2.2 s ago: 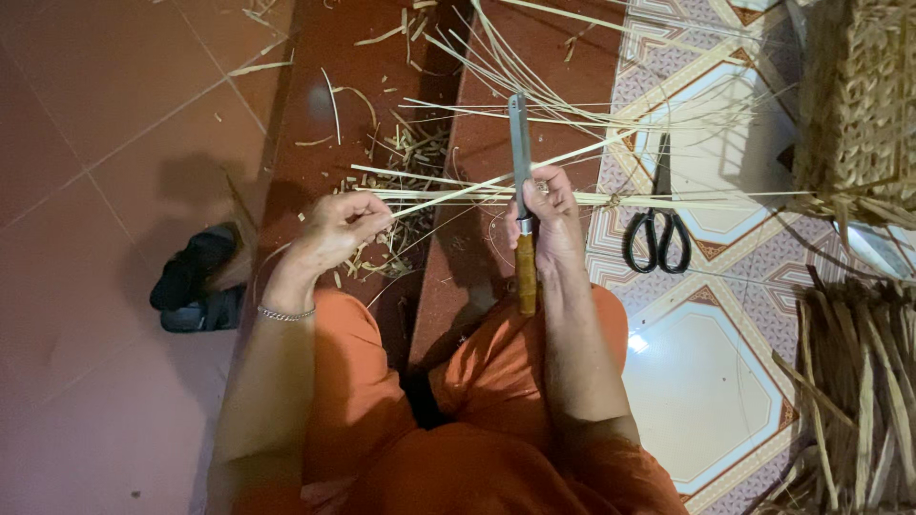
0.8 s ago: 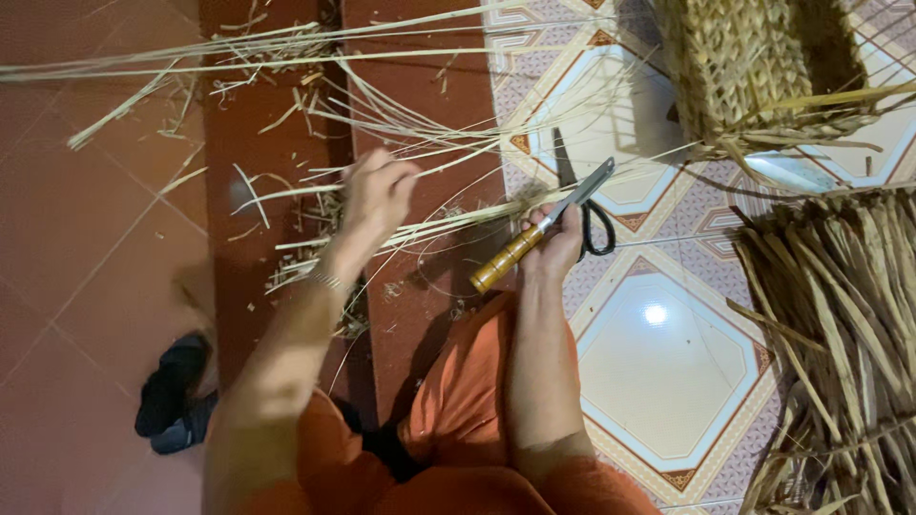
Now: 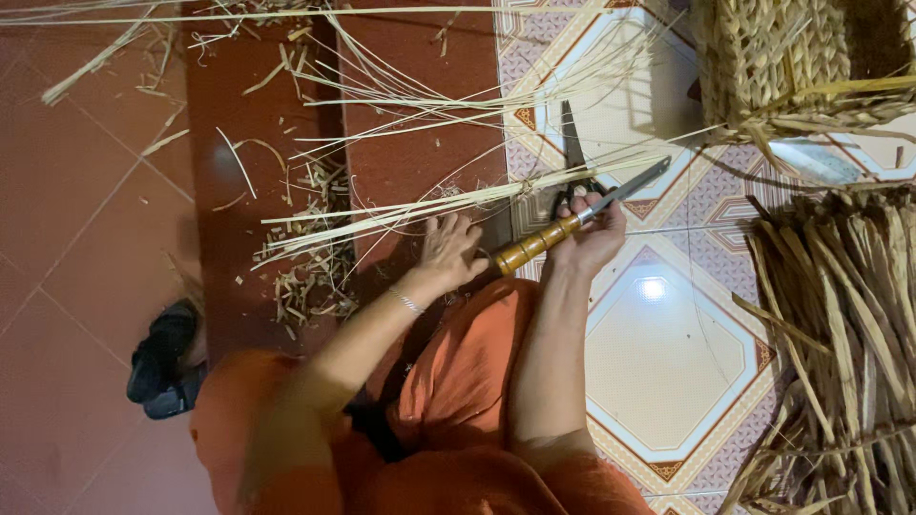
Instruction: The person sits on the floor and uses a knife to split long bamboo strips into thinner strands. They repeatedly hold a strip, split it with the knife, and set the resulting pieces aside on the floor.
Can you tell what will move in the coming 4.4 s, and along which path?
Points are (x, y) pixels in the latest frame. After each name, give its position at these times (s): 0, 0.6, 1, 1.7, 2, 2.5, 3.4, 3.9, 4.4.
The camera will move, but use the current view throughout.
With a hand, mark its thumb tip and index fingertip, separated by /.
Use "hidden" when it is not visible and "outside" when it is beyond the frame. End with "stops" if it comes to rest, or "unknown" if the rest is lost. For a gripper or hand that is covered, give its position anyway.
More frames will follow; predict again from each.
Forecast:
knife with wooden handle: (582, 217) (579, 259) (512, 269) (451, 252) (370, 251) (327, 346) (376, 337) (421, 363) (364, 428)
thin bamboo strip: hidden hidden (358, 145) (55, 241) (38, 235) outside (29, 263) (118, 305) (294, 380)
left hand: (487, 259)/(478, 232) (473, 196)/(480, 197) (286, 195)/(295, 193) (48, 260)/(43, 263) (38, 250)/(34, 250) outside (27, 275)/(22, 278) (122, 299)/(114, 292) (289, 389)/(292, 386)
right hand: (618, 202)/(601, 200) (619, 227)/(611, 214) (532, 235)/(515, 215) (439, 218)/(425, 217) (351, 210)/(336, 218) (302, 291)/(260, 284) (360, 307)/(342, 291) (406, 340)/(394, 304) (347, 417)/(335, 365)

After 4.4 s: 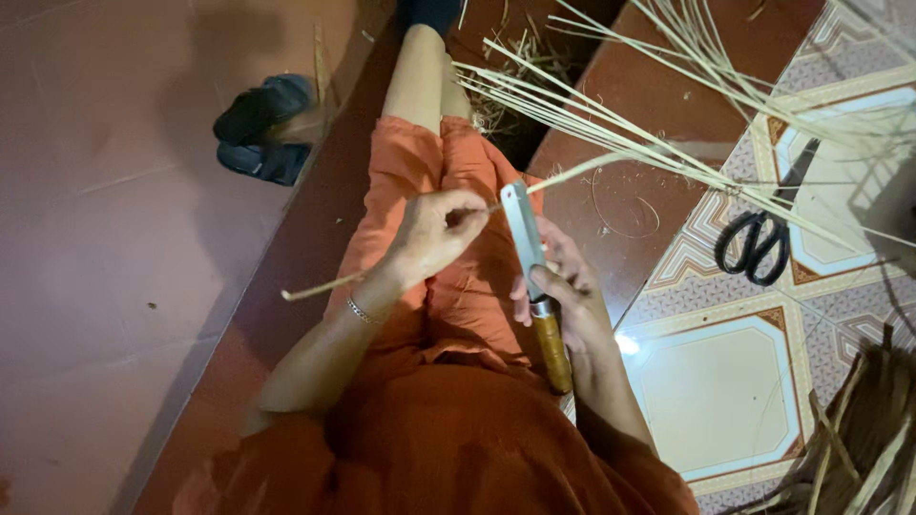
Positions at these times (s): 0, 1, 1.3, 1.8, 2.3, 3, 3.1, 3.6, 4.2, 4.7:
knife with wooden handle: (537, 289) (546, 296) (569, 286) (587, 276) (538, 293) (609, 274) (612, 271) (614, 279) (585, 267) (590, 273)
thin bamboo strip: (494, 209) (477, 277) (481, 274) (456, 269) (488, 267) (440, 279) (437, 280) (375, 210) (433, 211) (501, 189)
left hand: (483, 215)/(483, 214) (457, 282)/(458, 290) (420, 293)/(424, 300) (369, 290)/(374, 283) (481, 275)/(483, 277) (426, 286)/(430, 294) (425, 285)/(426, 294) (409, 199)/(416, 198) (456, 206)/(458, 212) (489, 238)/(486, 215)
right hand: (535, 270)/(535, 220) (546, 276)/(542, 260) (570, 267)/(568, 248) (589, 254)/(593, 240) (536, 267)/(536, 254) (615, 248)/(622, 233) (621, 245)/(629, 230) (619, 262)/(619, 212) (586, 237)/(590, 192) (595, 247)/(604, 203)

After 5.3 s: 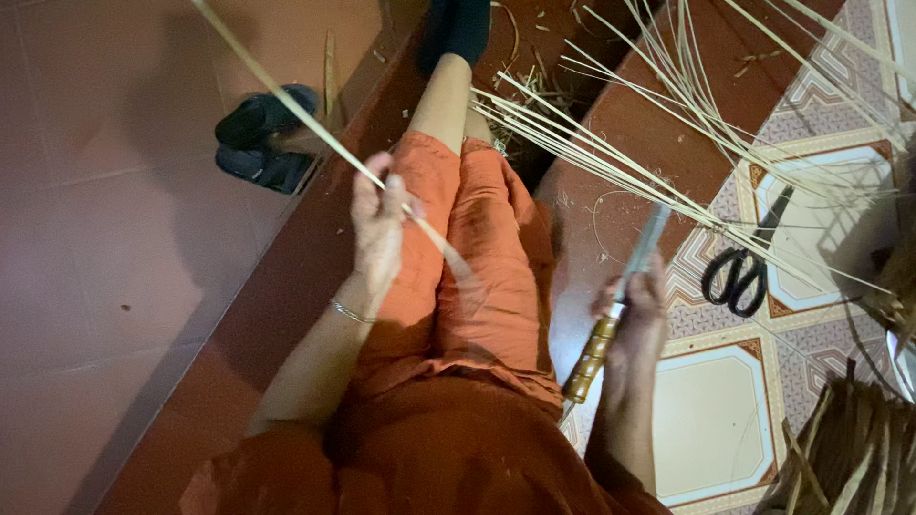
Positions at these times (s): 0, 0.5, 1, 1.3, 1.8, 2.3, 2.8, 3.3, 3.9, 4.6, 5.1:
knife with wooden handle: (615, 305) (551, 304) (534, 314) (558, 311) (584, 300) (610, 295) (592, 276) (567, 293) (640, 292) (591, 308) (736, 306)
thin bamboo strip: (351, 157) (482, 248) (497, 279) (494, 284) (449, 287) (394, 282) (473, 224) (479, 261) (444, 262) (513, 246) (541, 211)
left hand: (395, 179)/(398, 162) (515, 242)/(519, 243) (492, 285)/(493, 296) (462, 295)/(463, 307) (400, 303)/(404, 311) (361, 291)/(372, 297) (516, 304)/(528, 300) (530, 258)/(532, 262) (489, 258)/(488, 263) (543, 249)/(543, 250) (554, 208)/(555, 205)
right hand: (640, 275)/(644, 244) (554, 286)/(555, 237) (530, 292)/(524, 276) (559, 289)/(555, 272) (591, 277)/(592, 263) (617, 273)/(620, 258) (603, 255)/(609, 245) (573, 271)/(573, 256) (653, 269)/(658, 258) (594, 283)/(590, 252) (767, 288)/(765, 261)

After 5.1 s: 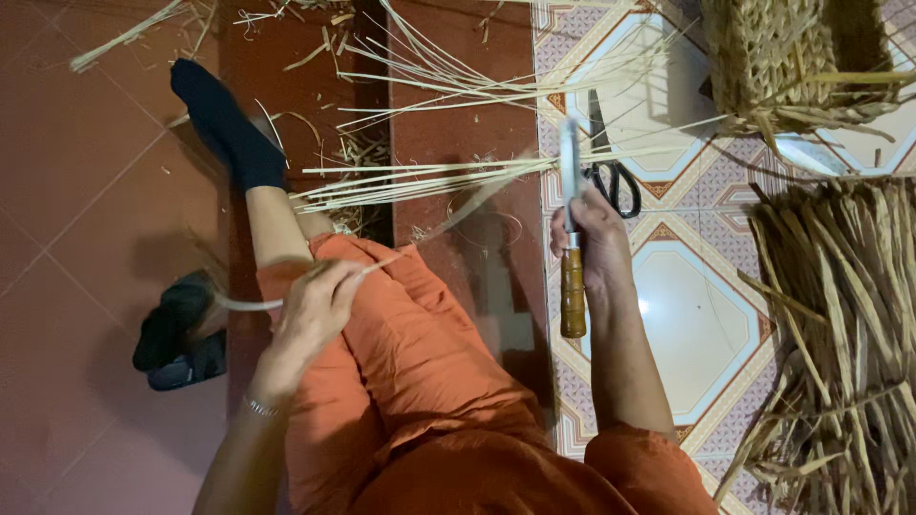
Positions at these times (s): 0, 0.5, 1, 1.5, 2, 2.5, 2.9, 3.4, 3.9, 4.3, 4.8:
knife with wooden handle: (571, 232) (579, 243) (591, 236) (596, 237) (594, 244) (584, 243) (600, 283) (607, 301) (611, 297) (609, 299) (609, 305)
thin bamboo strip: (372, 267) (404, 112) (451, 76) (454, 113) (454, 113) hidden hidden hidden hidden hidden hidden
tied bundle of bamboo strips: (487, 173) (487, 173) (487, 173) (487, 173) (474, 170) (461, 137) (414, 243) (235, 255) (182, 270) (352, 322) (280, 286)
left hand: (360, 271)/(362, 267) (450, 105)/(456, 100) (494, 74)/(499, 69) (453, 141)/(451, 139) (422, 174)/(425, 165) (388, 174)/(390, 167) (342, 275)/(344, 270) (117, 412)/(92, 399) (174, 382)/(167, 377) (348, 328)/(350, 316) (127, 413)/(121, 414)
right hand: (577, 203)/(567, 178) (585, 223)/(580, 218) (599, 217)/(576, 201) (604, 219)/(583, 199) (602, 219)/(581, 199) (586, 218)/(580, 220) (601, 261)/(597, 262) (605, 281)/(603, 281) (611, 278)/(610, 280) (608, 279)/(606, 281) (609, 284)/(607, 287)

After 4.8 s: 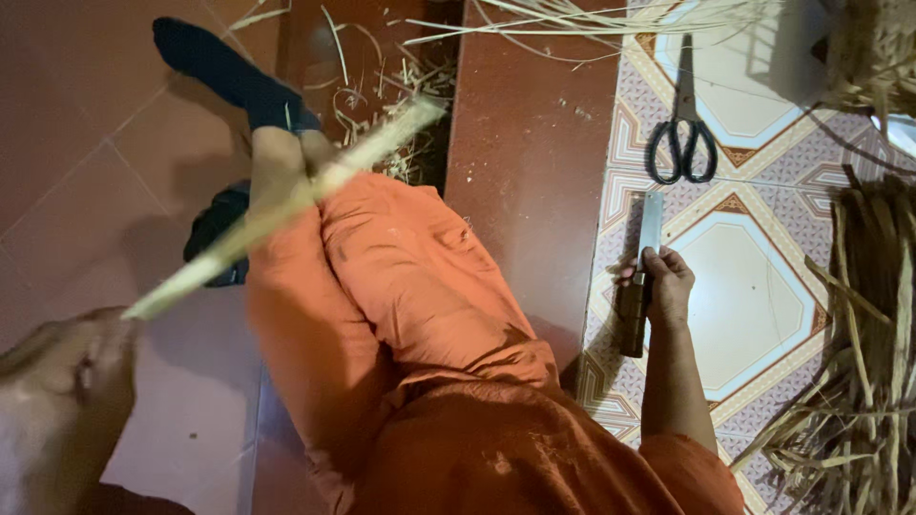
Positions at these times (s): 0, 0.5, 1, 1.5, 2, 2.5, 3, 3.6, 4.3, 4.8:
knife with wooden handle: (644, 272) (643, 268) (646, 270) (648, 268) (652, 262) (646, 260) (591, 248) (565, 212) (593, 179) (387, 269)
tied bundle of bamboo strips: (286, 209) (290, 249) (275, 160) (250, 201) (301, 226) (259, 285) (370, 158) (432, 208) (303, 339) (303, 339)
long straight bamboo strip: hidden hidden hidden hidden hidden hidden hidden hidden (481, 154) (401, 110)
left hand: (122, 322)/(120, 321) (179, 318)/(169, 317) (312, 276)/(304, 276) (190, 271)/(185, 273) (320, 243)/(316, 246) (228, 289)/(223, 286) (300, 261)/(301, 246) (374, 261)/(380, 250) (353, 262)/(361, 253) (323, 266)/(331, 253)
right hand: (649, 249)/(645, 252) (648, 246)/(647, 248) (651, 247)/(649, 249) (651, 246)/(649, 247) (656, 239)/(656, 242) (649, 239)/(647, 240) (599, 221)/(594, 225) (565, 187)/(574, 114) (619, 129)/(610, 63) (370, 244)/(351, 226)

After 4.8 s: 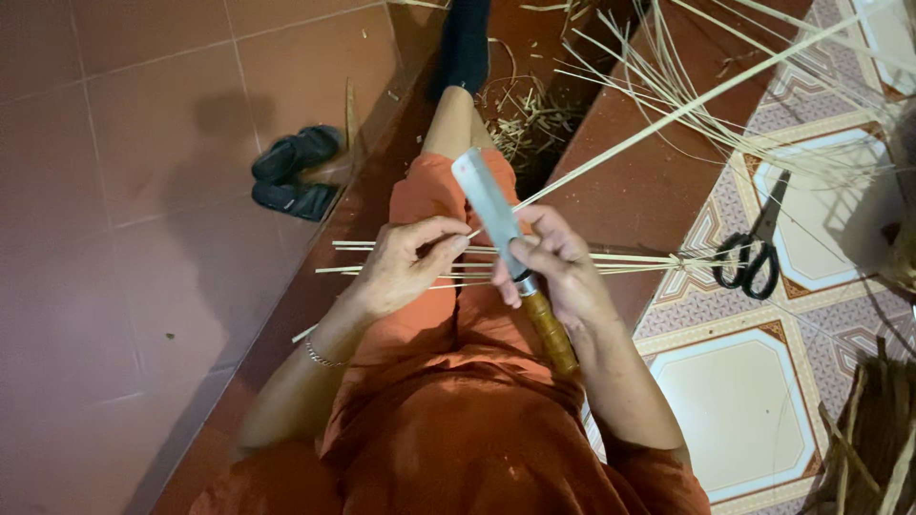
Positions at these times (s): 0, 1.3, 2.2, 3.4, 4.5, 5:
knife with wooden handle: (518, 269) (564, 248) (636, 219) (576, 225) (622, 190) (626, 180)
long straight bamboo strip: (601, 157) (697, 162) (683, 165) (455, 221) (392, 231) (302, 227)
left hand: (461, 243)/(467, 237) (406, 254)/(413, 249) (320, 262)/(328, 257) (402, 241)/(406, 241) (344, 250)/(348, 251) (286, 245)/(286, 243)
right hand: (516, 243)/(505, 222) (567, 223)/(564, 211) (647, 198)/(652, 181) (583, 198)/(584, 187) (632, 160)/(641, 149) (633, 141)/(626, 134)

